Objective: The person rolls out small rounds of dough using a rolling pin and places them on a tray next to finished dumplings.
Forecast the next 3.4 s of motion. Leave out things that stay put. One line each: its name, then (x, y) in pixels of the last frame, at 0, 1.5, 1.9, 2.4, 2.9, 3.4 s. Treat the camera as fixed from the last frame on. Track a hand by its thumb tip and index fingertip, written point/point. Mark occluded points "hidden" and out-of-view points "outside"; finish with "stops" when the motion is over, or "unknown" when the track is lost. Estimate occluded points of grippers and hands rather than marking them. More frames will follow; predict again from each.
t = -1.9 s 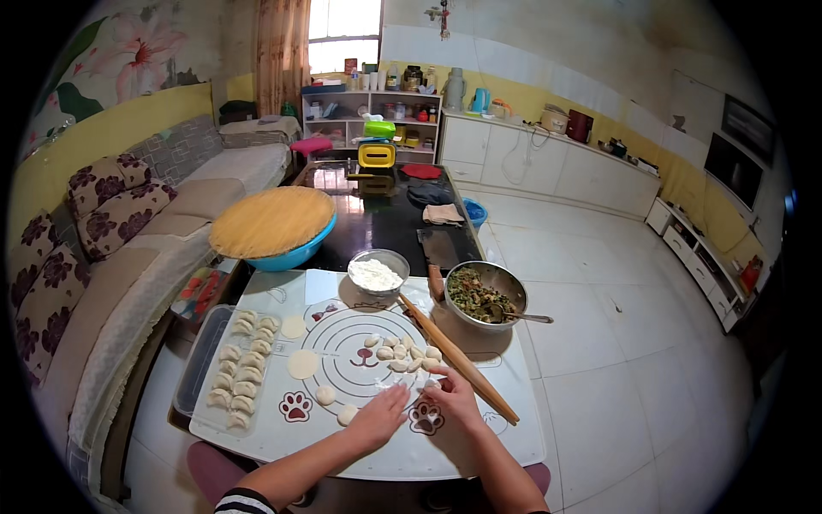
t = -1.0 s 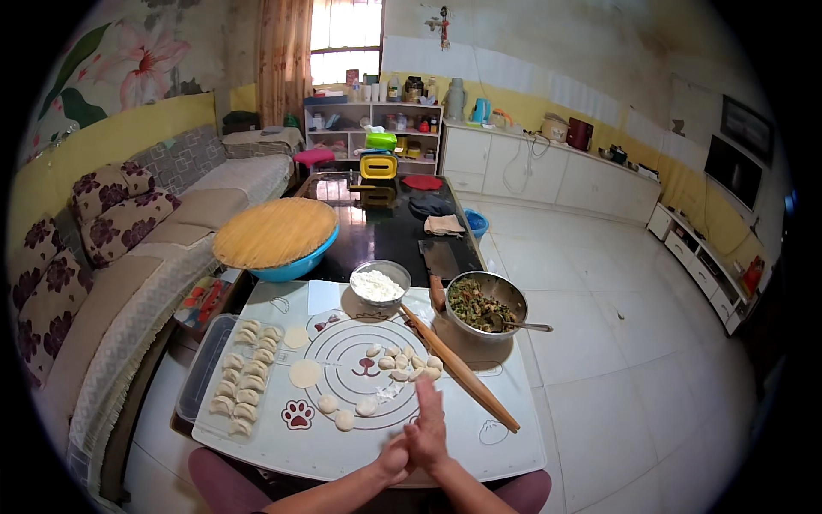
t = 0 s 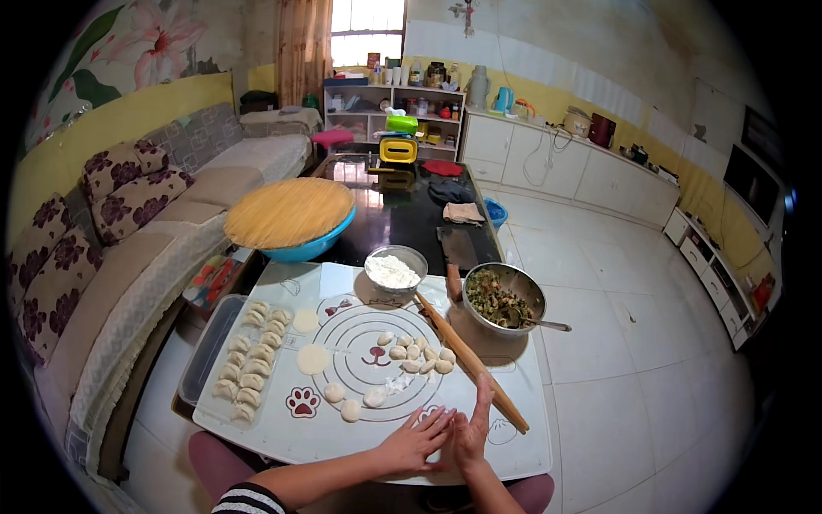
left hand: (443, 465)/(455, 424) (412, 406)/(439, 395) (420, 425)/(438, 414) (437, 427)/(442, 403) (439, 451)/(437, 411) (400, 378)/(424, 380)
right hand: (454, 412)/(483, 378) (384, 441)/(402, 398) (399, 426)/(417, 379) (452, 395)/(472, 359) (428, 370)/(429, 361) (400, 418)/(404, 408)

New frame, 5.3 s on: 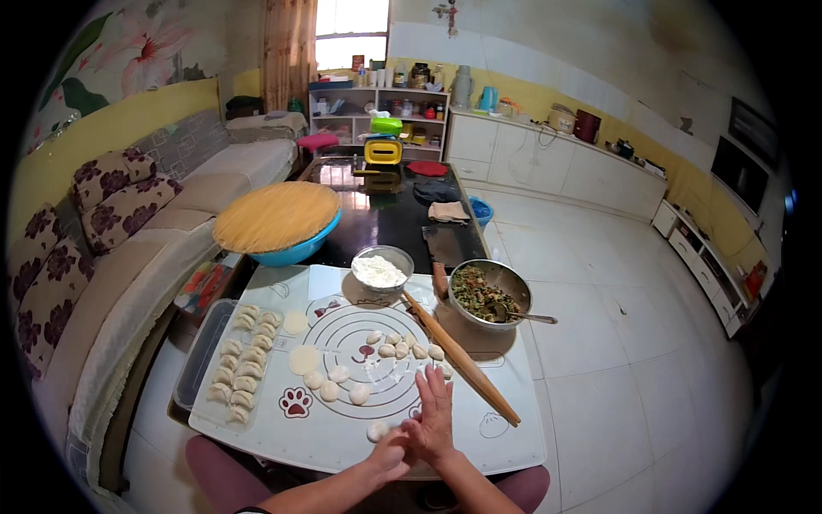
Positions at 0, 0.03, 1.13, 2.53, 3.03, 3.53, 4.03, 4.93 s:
left hand: (420, 432)/(431, 416) (425, 430)/(436, 413) (394, 377)/(413, 375) (437, 407)/(435, 370) (405, 386)/(409, 366) (413, 416)/(431, 400) (423, 413)/(440, 405) (461, 413)/(463, 374)
right hand: (401, 418)/(421, 375) (410, 411)/(432, 371) (402, 409)/(403, 393) (449, 397)/(469, 364) (436, 364)/(434, 356) (403, 420)/(419, 381) (406, 423)/(426, 380) (468, 393)/(492, 364)

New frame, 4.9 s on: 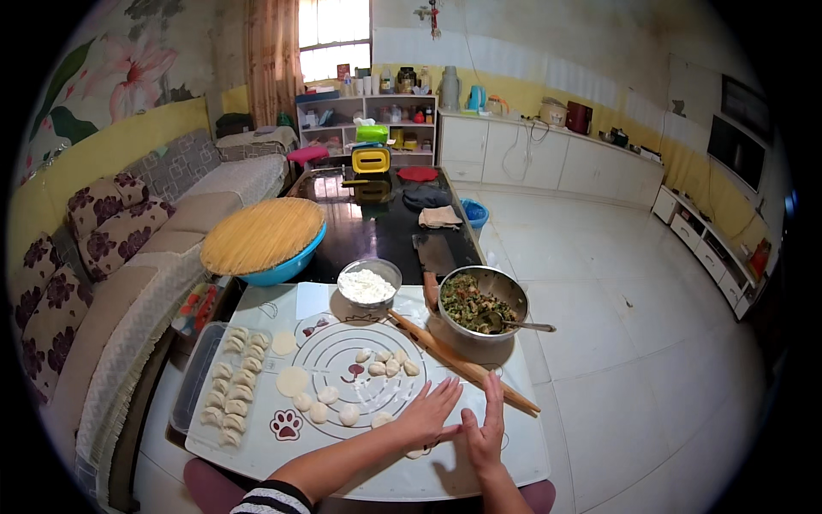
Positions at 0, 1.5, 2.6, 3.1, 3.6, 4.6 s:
small dough round: (381, 420) (355, 380) hidden hidden hidden hidden
left hand: (459, 427)/(460, 386) (358, 385)/(348, 360) (382, 378)/(377, 353) (372, 391)/(384, 381) (357, 433)/(383, 411) (390, 427)/(398, 410)
right hand: (462, 408)/(486, 377) (360, 406)/(370, 374) (430, 397)/(436, 371) (418, 423)/(423, 404) (317, 482)/(324, 438) (389, 418)/(405, 386)

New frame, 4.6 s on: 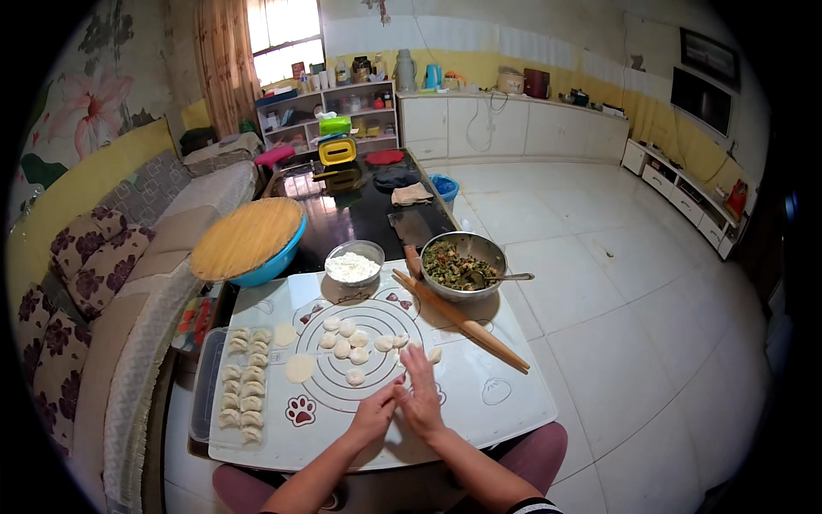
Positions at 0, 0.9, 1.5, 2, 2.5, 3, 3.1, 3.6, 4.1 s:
small dough round: (434, 355) (435, 368) (431, 369) (431, 369) (431, 369) (436, 375) (429, 379) hidden hidden
left hand: (397, 398)/(401, 381) (402, 393)/(398, 360) (382, 403)/(410, 394) (403, 408)/(423, 398) (436, 433)/(422, 390) (411, 386)/(409, 354) (410, 382)/(409, 354) (393, 375)/(412, 364) (381, 398)/(400, 376)
right hand: (395, 385)/(403, 353) (436, 369)/(435, 364) (372, 411)/(384, 367) (370, 430)/(380, 384) (439, 360)/(460, 328) (435, 382)/(438, 367) (429, 388)/(430, 375) (391, 411)/(401, 370) (362, 436)/(369, 388)

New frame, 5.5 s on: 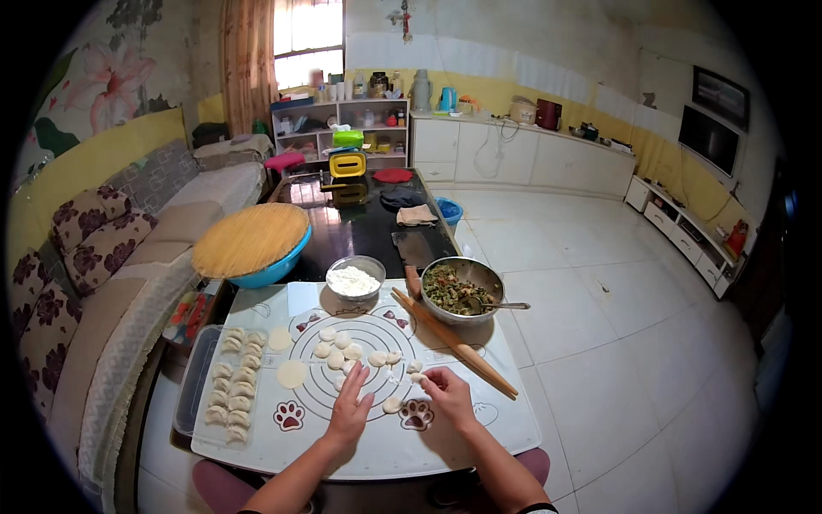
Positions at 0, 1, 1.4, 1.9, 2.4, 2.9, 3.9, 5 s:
small dough round: (417, 378) (388, 403) stops
left hand: (373, 395)/(366, 367) (402, 413)/(419, 401) (409, 422)/(414, 406) (419, 455)/(405, 411) (387, 385)/(412, 382) (427, 424)/(445, 419) (449, 426)/(438, 407) (353, 417)/(381, 407)
right hand: (423, 379)/(423, 376) (381, 427)/(391, 385) (389, 412)/(399, 373) (409, 371)/(415, 348) (383, 442)/(387, 408) (426, 412)/(431, 381) (396, 365)/(399, 350) (342, 448)/(345, 409)

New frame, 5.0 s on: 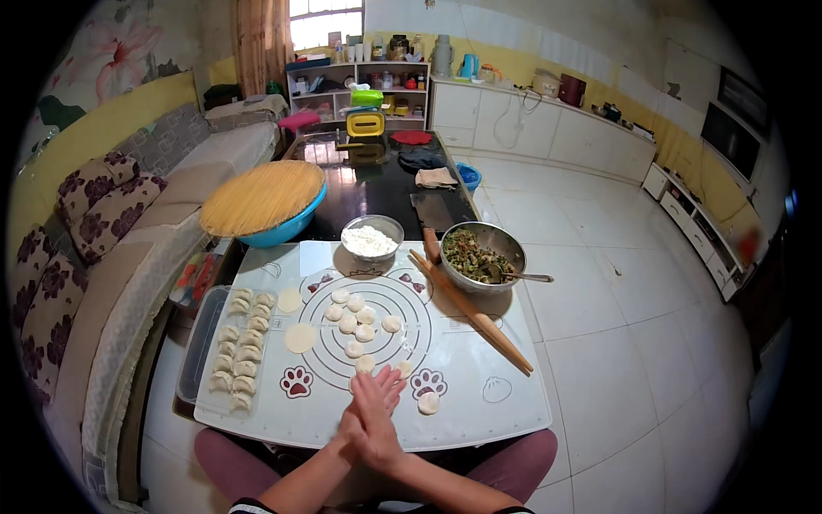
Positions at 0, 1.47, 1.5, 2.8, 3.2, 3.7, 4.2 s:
wooden rolling pin: (470, 314) (470, 314) (470, 314) (460, 269) (447, 277) (443, 281) (455, 277)
small dough round: (428, 403) (428, 403) (428, 403) (408, 339) stops
left hand: (365, 384)/(395, 374) (380, 401)/(369, 357) (387, 405)/(377, 361) (415, 392)/(412, 353) (417, 406)/(415, 360) (400, 395)/(401, 363) (422, 418)/(427, 378)
right hand: (353, 419)/(359, 377) (426, 330)/(433, 312) (431, 335)/(438, 315) (492, 344)/(500, 325) (486, 346)/(493, 327) (481, 350)/(487, 331) (489, 349)/(496, 331)

